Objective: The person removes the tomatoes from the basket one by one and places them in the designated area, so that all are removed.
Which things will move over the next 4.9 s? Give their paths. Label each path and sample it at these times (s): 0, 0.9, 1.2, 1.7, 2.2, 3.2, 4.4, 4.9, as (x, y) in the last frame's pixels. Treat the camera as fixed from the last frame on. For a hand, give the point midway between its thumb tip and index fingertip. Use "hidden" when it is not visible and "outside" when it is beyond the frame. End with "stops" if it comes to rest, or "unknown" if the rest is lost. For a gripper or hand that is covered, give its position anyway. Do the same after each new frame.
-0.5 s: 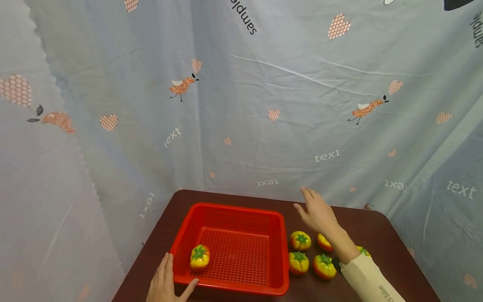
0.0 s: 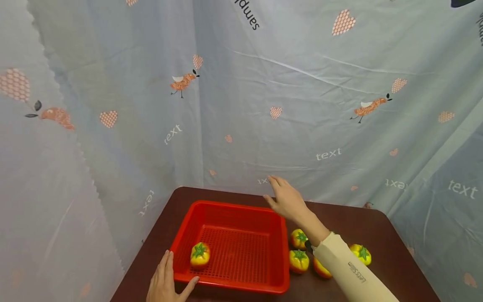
yellow-red tomato with green stem: (200, 255) (200, 255) (199, 258) (199, 258) (198, 258) (198, 258) (228, 222) (259, 203)
right hand: (255, 186) (186, 249) (183, 256) (187, 260) (185, 258) (184, 258) (214, 221) (243, 202)

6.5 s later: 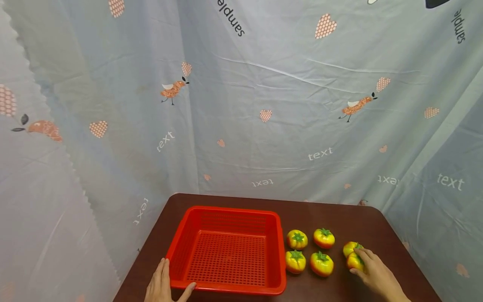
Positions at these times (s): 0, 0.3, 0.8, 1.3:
yellow-red tomato with green stem: (356, 263) (355, 270) (353, 272) (354, 274)
right hand: (340, 259) (338, 267) stops

